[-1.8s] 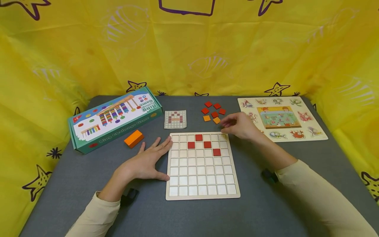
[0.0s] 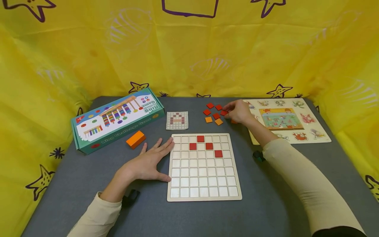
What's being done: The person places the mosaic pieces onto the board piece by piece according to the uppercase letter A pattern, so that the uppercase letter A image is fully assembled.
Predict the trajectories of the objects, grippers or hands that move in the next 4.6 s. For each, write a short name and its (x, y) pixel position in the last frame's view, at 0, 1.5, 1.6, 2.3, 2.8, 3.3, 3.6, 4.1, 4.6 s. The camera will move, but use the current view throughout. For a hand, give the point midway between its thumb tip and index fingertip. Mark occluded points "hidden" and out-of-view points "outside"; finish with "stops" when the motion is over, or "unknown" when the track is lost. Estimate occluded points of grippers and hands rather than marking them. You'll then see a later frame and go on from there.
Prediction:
red square mosaic tile: (224, 113) (224, 115) (224, 115) (219, 121) (210, 129) (201, 138) (194, 143) (188, 150) (185, 153)
right hand: (223, 113) (224, 114) (223, 115) (218, 122) (209, 130) (198, 140) (193, 145) (186, 151) (183, 155)

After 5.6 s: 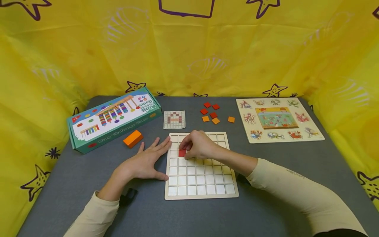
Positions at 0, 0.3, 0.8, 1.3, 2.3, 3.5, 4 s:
right hand: (180, 155) (182, 153) (193, 138) (204, 125) (214, 114) stops

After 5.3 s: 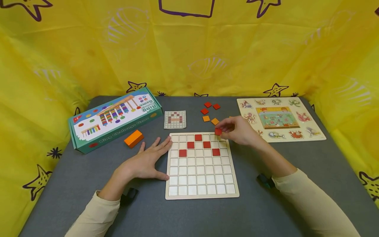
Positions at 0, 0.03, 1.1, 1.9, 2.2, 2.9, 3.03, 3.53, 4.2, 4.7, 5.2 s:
red square mosaic tile: (218, 132) (218, 132) (217, 144) (218, 149) (218, 151) (219, 156) (219, 157) (218, 159) stops
right hand: (216, 133) (216, 134) (216, 146) (217, 151) (217, 152) (219, 158) (219, 159) (218, 161) stops

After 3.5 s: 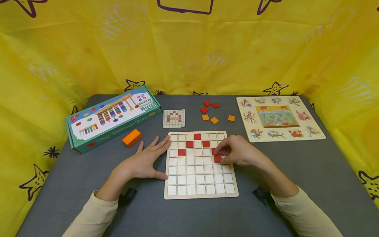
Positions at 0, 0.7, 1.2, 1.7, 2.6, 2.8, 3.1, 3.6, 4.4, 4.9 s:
right hand: (218, 160) (217, 161) (215, 162) (215, 161) (216, 153) (216, 146) (213, 132) (214, 113) (213, 105) (213, 105)

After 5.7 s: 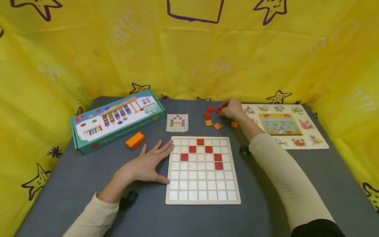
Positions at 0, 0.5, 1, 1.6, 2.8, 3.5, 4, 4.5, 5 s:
red square mosaic tile: (219, 111) (219, 112) (219, 113) (217, 117) (204, 134) (195, 143) (190, 152) (186, 159) (185, 163)
right hand: (217, 111) (218, 112) (218, 113) (216, 118) (201, 136) (193, 145) (188, 155) (185, 163) (184, 166)

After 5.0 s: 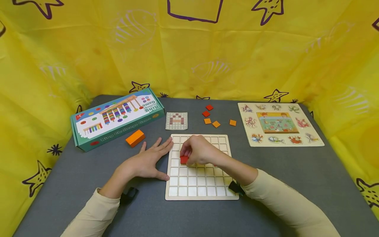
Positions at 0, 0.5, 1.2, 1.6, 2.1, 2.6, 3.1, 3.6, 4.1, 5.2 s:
right hand: (183, 162) (184, 163) (184, 162) (183, 159) (187, 152) (193, 139) (203, 123) (205, 115) stops

